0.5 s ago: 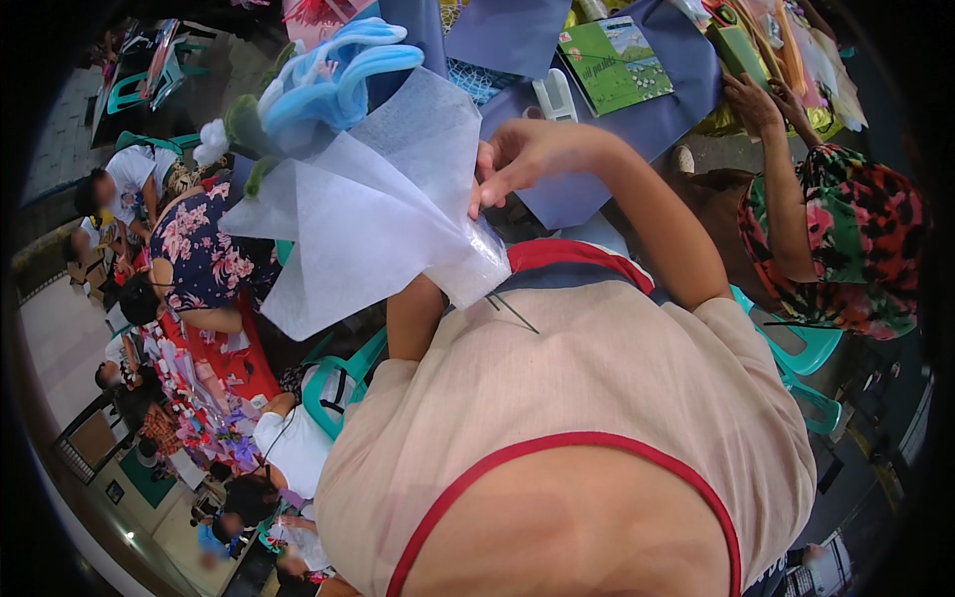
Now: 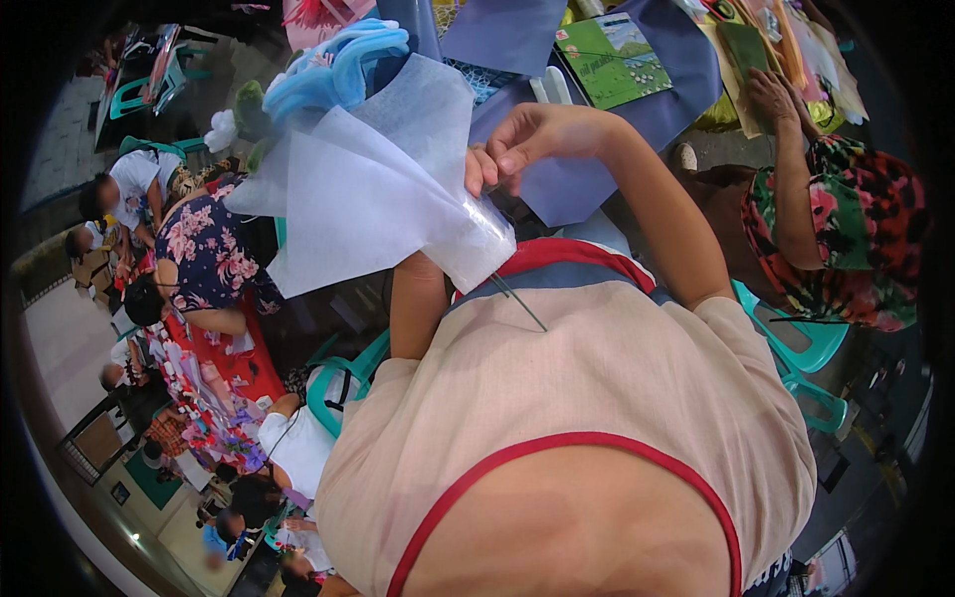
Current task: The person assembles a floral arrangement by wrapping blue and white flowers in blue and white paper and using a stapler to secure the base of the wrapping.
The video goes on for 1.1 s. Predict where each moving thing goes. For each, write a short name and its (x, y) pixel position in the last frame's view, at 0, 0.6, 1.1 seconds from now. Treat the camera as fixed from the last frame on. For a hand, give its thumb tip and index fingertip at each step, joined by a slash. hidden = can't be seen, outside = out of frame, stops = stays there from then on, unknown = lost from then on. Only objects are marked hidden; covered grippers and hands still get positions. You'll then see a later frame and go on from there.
blue and white flower bouquet wrapped in paper: (373, 167) (373, 104) (364, 110)
left hand: (432, 169)/(456, 137) (439, 130)/(438, 90) (453, 97)/(424, 71)
right hand: (504, 169)/(509, 178) (482, 159)/(474, 184) (493, 152)/(481, 172)

